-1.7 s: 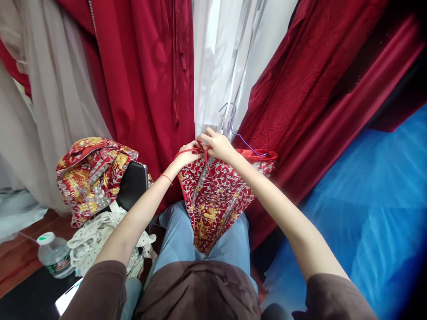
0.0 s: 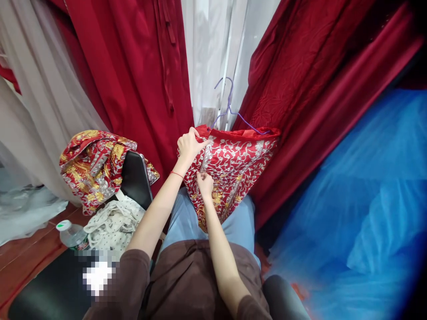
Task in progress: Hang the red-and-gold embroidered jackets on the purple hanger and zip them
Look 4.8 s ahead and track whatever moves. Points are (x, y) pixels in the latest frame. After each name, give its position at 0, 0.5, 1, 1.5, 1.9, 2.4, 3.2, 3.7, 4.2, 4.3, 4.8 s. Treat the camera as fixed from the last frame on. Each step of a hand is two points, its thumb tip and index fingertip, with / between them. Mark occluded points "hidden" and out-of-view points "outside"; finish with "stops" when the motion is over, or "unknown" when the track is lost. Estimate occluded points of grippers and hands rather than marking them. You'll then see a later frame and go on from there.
red embroidered skirt with drawstring: (228, 171) (226, 171) (222, 168) (223, 168) (224, 169) (216, 174) (219, 182) (216, 183) (218, 179) (218, 176) (222, 171)
left hand: (210, 140)/(197, 136) (191, 143)/(186, 138) (194, 186)/(194, 187) (193, 187)/(197, 187) (202, 186)/(203, 185) (205, 190)/(205, 190) (202, 190)/(201, 195) (202, 189)/(199, 195) (199, 178)/(200, 185) (199, 171)/(204, 178) (213, 176)/(218, 180)
right hand: (197, 172)/(197, 178) (199, 178)/(198, 181) (194, 181)/(197, 187) (193, 181)/(195, 186) (199, 162)/(196, 165) (205, 133)/(204, 139) (203, 129)/(206, 134) (204, 132)/(204, 133) (214, 168)/(216, 170) (217, 179)/(219, 180) (218, 195)/(213, 194)

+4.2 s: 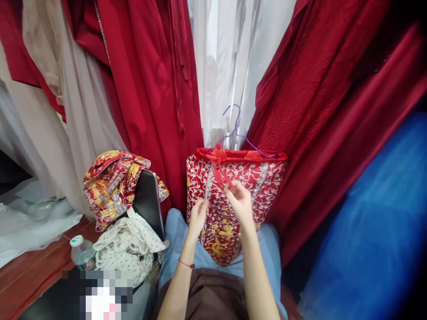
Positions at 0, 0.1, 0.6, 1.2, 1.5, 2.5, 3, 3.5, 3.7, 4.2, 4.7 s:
red embroidered skirt with drawstring: (228, 201) (227, 197) (231, 192) stops
left hand: (208, 198)/(209, 206) (208, 191)/(213, 198) (222, 197)/(228, 201) (220, 198)/(213, 194) (220, 198)/(213, 193) (219, 201)/(223, 199) (200, 191)/(205, 193) (206, 192)/(206, 194) (205, 192)/(204, 193) (207, 197)/(209, 202) (208, 198)/(205, 208)
right hand: (224, 189)/(225, 191) (227, 200)/(228, 202) (228, 219)/(222, 217) (222, 217)/(217, 211) (222, 218)/(221, 213) (217, 212)/(218, 208) (212, 219)/(211, 220) (210, 228)/(207, 229) (223, 206)/(220, 200) (204, 192)/(201, 192) (213, 180)/(205, 173)

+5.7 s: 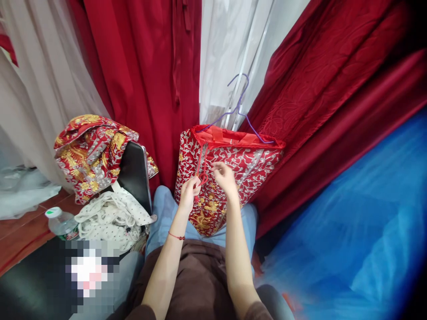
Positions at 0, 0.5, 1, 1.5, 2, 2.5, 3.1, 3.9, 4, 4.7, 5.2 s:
red embroidered skirt with drawstring: (223, 171) (221, 177) (221, 178) (219, 178) (220, 176) (218, 178) (218, 173) (215, 176) (216, 175) (218, 179) (217, 179)
left hand: (199, 176)/(196, 188) (190, 173)/(187, 172) (167, 151)/(167, 152) (205, 144)/(204, 143) (210, 128)/(210, 134) (195, 128)/(199, 122) (183, 115)/(185, 117) (188, 121)/(183, 122) (188, 118)/(183, 119) (200, 133)/(197, 136) (193, 131)/(190, 134)
right hand: (213, 169)/(211, 164) (218, 170)/(215, 171) (248, 158)/(248, 159) (205, 148)/(204, 146) (212, 130)/(211, 133) (242, 142)/(245, 136) (269, 125)/(269, 129) (260, 139)/(272, 141) (264, 133)/(275, 138) (202, 135)/(203, 137) (206, 126)/(204, 132)

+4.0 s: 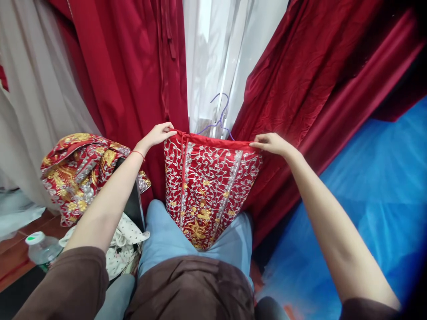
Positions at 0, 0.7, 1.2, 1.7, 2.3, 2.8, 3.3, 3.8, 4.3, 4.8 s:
left hand: (177, 133)/(172, 134) (189, 146)/(187, 149) (183, 144)/(180, 148) (189, 141)/(186, 149) (176, 143)/(179, 142) (189, 143)/(190, 144) (194, 158)/(187, 157) (189, 145)/(188, 148) (179, 135)/(180, 137) (176, 137)/(172, 137)
right hand: (247, 144)/(258, 148) (192, 147)/(193, 150) (194, 140)/(193, 145) (181, 152)/(186, 157) (198, 146)/(197, 149) (196, 146)/(193, 148) (190, 151)/(186, 152) (192, 145)/(190, 146) (204, 141)/(203, 141) (206, 143)/(204, 142)

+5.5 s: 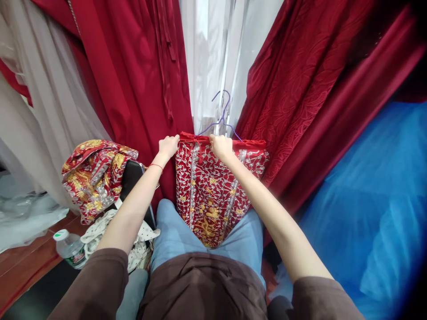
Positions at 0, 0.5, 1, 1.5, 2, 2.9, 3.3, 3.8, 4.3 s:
red embroidered skirt with drawstring: (216, 188) (214, 186) (213, 186) (211, 187) (211, 188) (230, 185) stops
red-and-gold embroidered jacket: (95, 175) (95, 175) (95, 175) (95, 175) (128, 189) (176, 208) (201, 189) (197, 208) (178, 207)
left hand: (177, 141)/(177, 142) (186, 140)/(187, 136) (183, 135)/(183, 135) (158, 150)/(151, 147) unknown
right hand: (211, 142)/(208, 142) (244, 147)/(245, 144) (248, 140)/(249, 142) (237, 151)/(241, 144) (236, 151)/(241, 144) (183, 153)/(189, 152) (212, 126)/(212, 136) (197, 153)/(197, 156) (189, 153)/(191, 155)

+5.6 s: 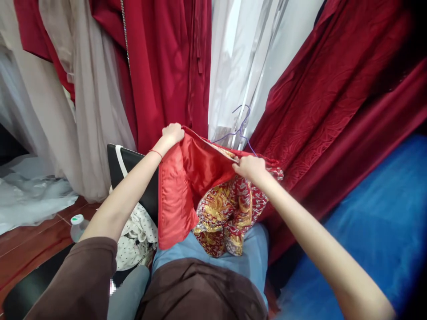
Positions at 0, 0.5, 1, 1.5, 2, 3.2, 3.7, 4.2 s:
red embroidered skirt with drawstring: (260, 191) (260, 191) (227, 195) (222, 194) (222, 196) (226, 196) stops
red-and-gold embroidered jacket: (207, 191) (196, 202) (179, 183) (176, 178) (177, 180) (177, 179) (233, 144) (223, 143)
left hand: (182, 129)/(181, 131) (203, 166)/(195, 165) (172, 149)/(165, 148) (166, 142)/(159, 142) (185, 140)/(177, 140) (219, 150)/(215, 148) (230, 150)/(222, 146) (220, 134)/(211, 130)

